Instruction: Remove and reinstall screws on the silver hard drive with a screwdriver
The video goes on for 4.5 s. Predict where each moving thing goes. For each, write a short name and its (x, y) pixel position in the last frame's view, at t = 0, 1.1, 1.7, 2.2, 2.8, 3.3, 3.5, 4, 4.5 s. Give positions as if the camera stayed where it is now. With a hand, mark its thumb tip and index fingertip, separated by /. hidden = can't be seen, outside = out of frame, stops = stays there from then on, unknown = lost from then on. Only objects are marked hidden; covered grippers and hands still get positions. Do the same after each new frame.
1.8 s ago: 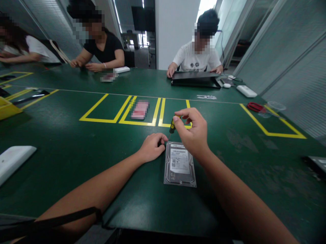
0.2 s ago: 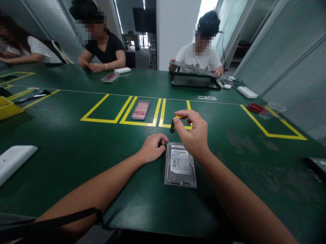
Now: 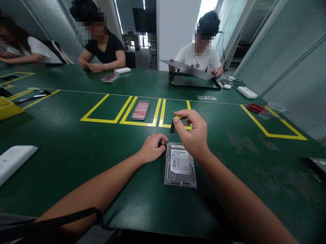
black and yellow screwdriver: (173, 127) (173, 127) (173, 127) (173, 128) (174, 128) (174, 128) (174, 126) (174, 123) (208, 109)
right hand: (177, 119)/(174, 116) (176, 118)/(174, 117) (177, 119)/(176, 118) (175, 119)/(176, 118) (174, 119)/(176, 117) (173, 121)/(172, 117) (171, 122)/(171, 118) (167, 125)/(169, 126) (200, 112)/(199, 106)

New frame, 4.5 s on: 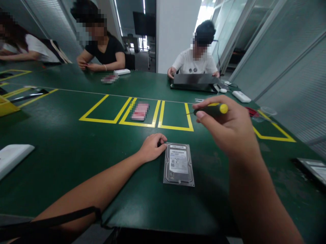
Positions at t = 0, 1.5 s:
black and yellow screwdriver: (206, 110) (208, 147)
left hand: (166, 144)/(165, 142) (177, 190)/(192, 169)
right hand: (198, 113)/(197, 108) (215, 156)/(205, 149)

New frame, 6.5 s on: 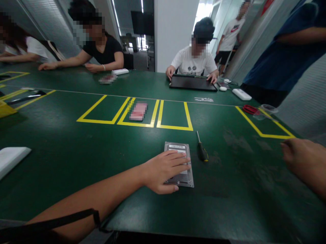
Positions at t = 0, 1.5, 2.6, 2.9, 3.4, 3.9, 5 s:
left hand: (177, 191)/(191, 168) (176, 190)/(190, 168) (180, 163)/(182, 162) (179, 163)/(182, 161) (181, 162)/(183, 161) (184, 162)/(185, 162) (183, 149)/(183, 150)
right hand: (267, 144)/(282, 150) (189, 155)/(189, 159) (182, 161)/(181, 166) (183, 160)/(182, 165) (184, 160)/(183, 165) (184, 160)/(184, 166) (202, 150)/(203, 151)

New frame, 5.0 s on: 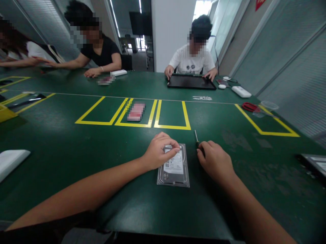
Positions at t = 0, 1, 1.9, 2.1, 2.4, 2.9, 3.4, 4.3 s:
black and yellow screwdriver: (199, 146) (199, 146) (199, 146) (199, 146) (198, 146) (204, 142) (212, 130) (203, 120)
left hand: (179, 149)/(178, 149) (183, 142)/(183, 144) (182, 143)/(184, 144) (183, 144)/(185, 144) (183, 145)/(184, 141) (188, 186)/(187, 169) (184, 189)/(191, 168) (182, 189)/(190, 169)
right hand: (199, 149)/(200, 150) (199, 150)/(201, 149) (199, 151)/(200, 148) (198, 151)/(200, 148) (198, 152)/(201, 148) (204, 145)/(206, 140) (221, 129)/(217, 125) (202, 116)/(203, 110)

